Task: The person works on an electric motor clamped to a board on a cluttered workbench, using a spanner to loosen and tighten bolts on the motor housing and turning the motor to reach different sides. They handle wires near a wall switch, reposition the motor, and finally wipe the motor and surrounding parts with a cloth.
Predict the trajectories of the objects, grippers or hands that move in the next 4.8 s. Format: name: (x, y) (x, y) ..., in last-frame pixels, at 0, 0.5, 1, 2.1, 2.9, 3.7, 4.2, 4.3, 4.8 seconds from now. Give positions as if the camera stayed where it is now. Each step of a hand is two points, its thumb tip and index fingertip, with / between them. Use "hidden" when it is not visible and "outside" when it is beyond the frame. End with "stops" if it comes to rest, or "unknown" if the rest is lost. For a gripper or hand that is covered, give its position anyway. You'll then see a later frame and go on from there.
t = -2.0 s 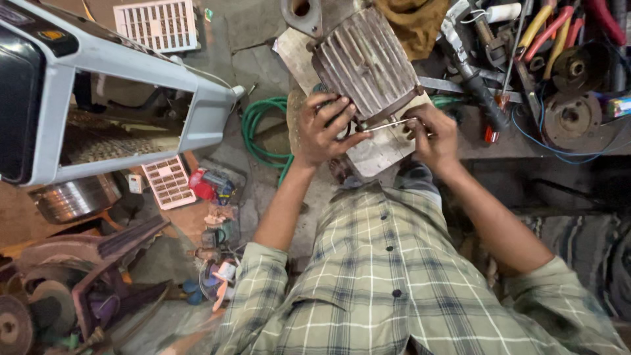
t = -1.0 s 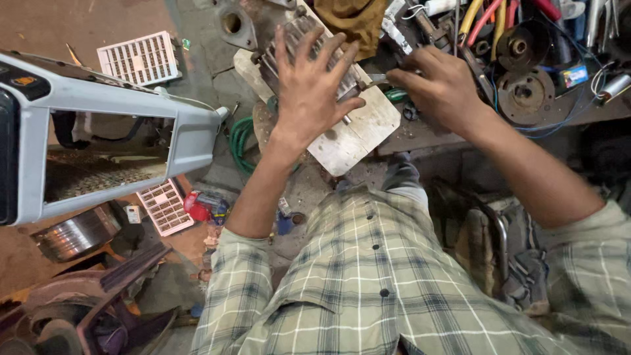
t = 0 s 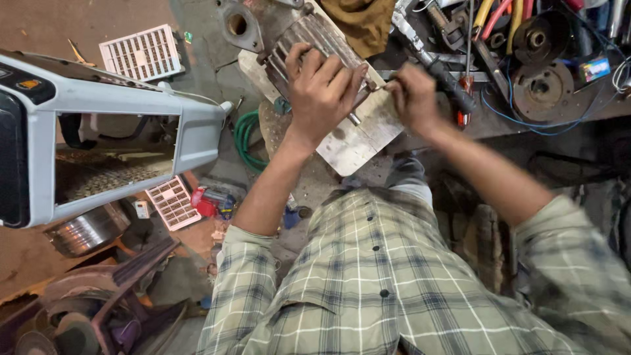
small silver spanner: (386, 87) (396, 116) (379, 86) (378, 91) (386, 80) (376, 94) (395, 121) (399, 113) (363, 100)
left hand: (363, 67)/(347, 77) (359, 61)/(344, 70) (357, 60)/(344, 70) (364, 47)/(346, 70) (322, 40)/(320, 47) (322, 41)/(318, 60) (304, 102)/(295, 96) (328, 140)/(323, 139) (348, 110)/(337, 103)
right hand: (388, 80)/(396, 83) (406, 120)/(403, 112) (403, 83)/(389, 73) (380, 87)/(379, 100) (411, 78)/(390, 69) (376, 90)/(372, 107) (405, 126)/(401, 117) (412, 121)/(409, 113) (382, 107)/(368, 97)

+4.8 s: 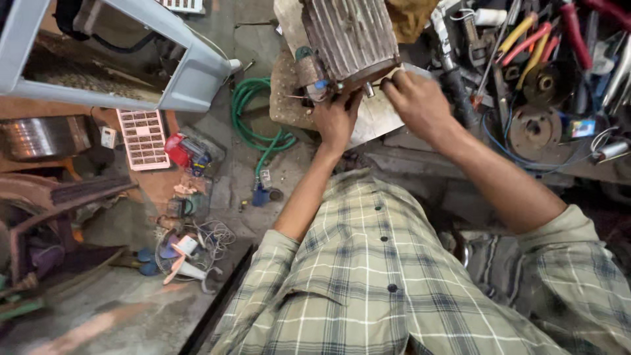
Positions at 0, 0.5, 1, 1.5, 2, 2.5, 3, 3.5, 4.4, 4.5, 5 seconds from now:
small silver spanner: (379, 85) (379, 86) (379, 85) (381, 85) (378, 86) (383, 88) (377, 90) (377, 87) (390, 95) (386, 91) (378, 85)
right hand: (393, 99)/(384, 83) (382, 87)/(383, 85) (389, 89)/(388, 77) (402, 96)/(390, 82) (398, 95)/(387, 81) (396, 87)/(401, 82) (392, 100)/(385, 90) (399, 96)/(387, 82) (407, 103)/(405, 96) (408, 99)/(401, 93) (397, 102)/(385, 83)

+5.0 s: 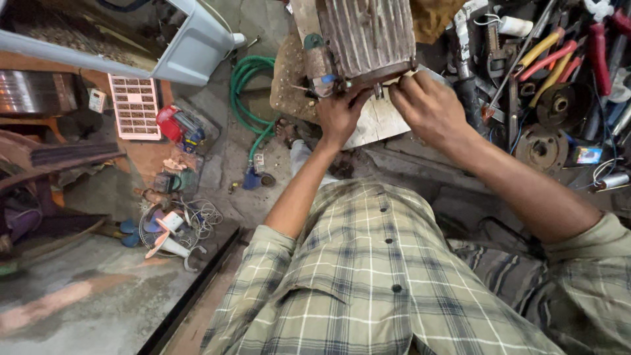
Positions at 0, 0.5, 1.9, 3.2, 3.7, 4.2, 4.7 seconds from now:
ribbed electric motor on white base board: (367, 34) (359, 44) (365, 37) (362, 36) (370, 43) stops
left hand: (369, 91)/(365, 81) (363, 99)/(358, 92) (369, 93)/(365, 84) (363, 98)/(358, 91) (369, 92)/(365, 82) (368, 93)/(362, 84) (366, 97)/(362, 90)
right hand: (406, 106)/(395, 84) (402, 98)/(398, 85) (405, 103)/(398, 90) (402, 92)/(405, 79) (416, 91)/(410, 85) (405, 95)/(397, 84) (405, 84)/(411, 82)

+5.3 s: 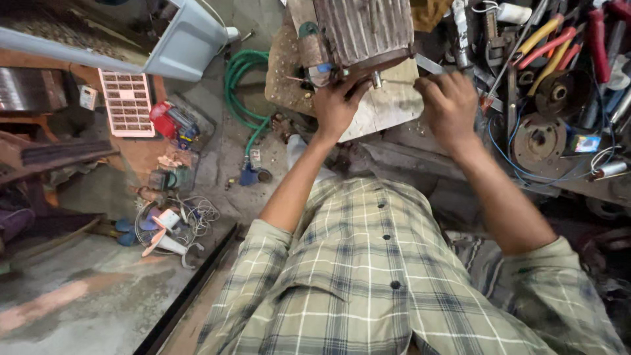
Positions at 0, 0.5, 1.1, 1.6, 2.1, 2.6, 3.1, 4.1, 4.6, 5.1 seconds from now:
ribbed electric motor on white base board: (365, 29) (366, 30) (360, 33) (358, 25) (359, 27) (356, 27) (357, 31) (359, 10) (364, 21) (361, 19)
small silver spanner: (398, 83) (384, 74) (388, 76) (392, 84) (384, 77) (380, 80) (386, 80) (351, 75) (360, 78) (359, 85)
left hand: (368, 83)/(361, 71) (366, 83)/(361, 73) (363, 88)/(358, 80) (364, 83)/(360, 75) (363, 83)/(358, 74) (360, 90)/(356, 80) (357, 94)/(354, 85) (340, 79)/(333, 65) (344, 84)/(333, 71) (342, 86)/(332, 73)
right hand: (418, 86)/(417, 81) (402, 93)/(394, 79) (397, 74)/(412, 71) (410, 90)/(411, 83) (404, 88)/(396, 73) (391, 83)/(397, 84) (393, 78)/(407, 73) (373, 83)/(362, 71) (369, 79)/(381, 68) (368, 85)/(379, 85)

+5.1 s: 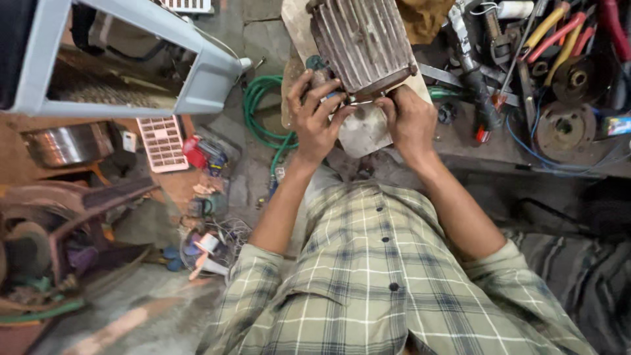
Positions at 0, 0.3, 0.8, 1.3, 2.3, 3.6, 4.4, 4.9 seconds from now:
small silver spanner: (369, 102) (374, 117) (376, 105) (360, 105) (343, 114) (429, 90) (422, 84) (432, 65)
left hand: (352, 107)/(341, 96) (351, 107)/(344, 89) (353, 105)/(344, 87) (349, 103)/(342, 85) (336, 101)/(338, 92) (143, 278)/(71, 300) unknown
right hand: (378, 100)/(389, 98) (392, 129)/(393, 122) (389, 112)/(396, 110) (366, 116)/(369, 118) (328, 120)/(318, 139) (440, 108)/(438, 105) (437, 92)/(439, 84) (462, 66)/(443, 56)

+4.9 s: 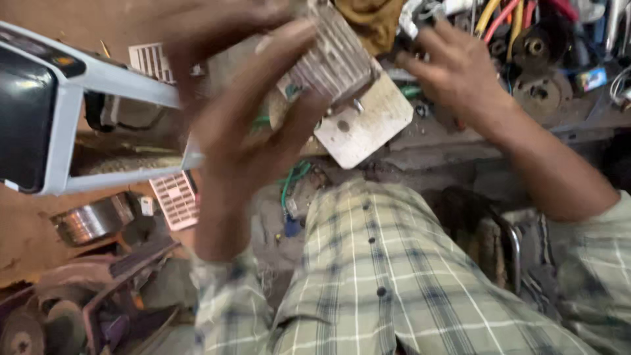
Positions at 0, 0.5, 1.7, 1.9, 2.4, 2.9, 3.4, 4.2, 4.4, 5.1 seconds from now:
small silver spanner: (394, 67) hidden (388, 85) (405, 87) (376, 79) (387, 72) (387, 80) (390, 75) (395, 94) (337, 112)
left hand: (338, 97)/(310, 50) (363, 86)/(361, 56) (374, 87)/(362, 62) (373, 83)/(365, 56) (372, 86)/(364, 60) (374, 84)/(362, 61) (375, 90)/(363, 66) (347, 110)/(322, 73) (338, 122)/(312, 90) (336, 113)/(320, 88)
right hand: (421, 61)/(401, 57) (383, 96)/(376, 86) (389, 86)/(394, 84) (411, 87)/(410, 81) (396, 78)/(391, 68) (410, 68)/(396, 55) (388, 79)/(397, 64) (395, 77)/(399, 68) (409, 95)/(398, 87) (359, 121)/(350, 111)

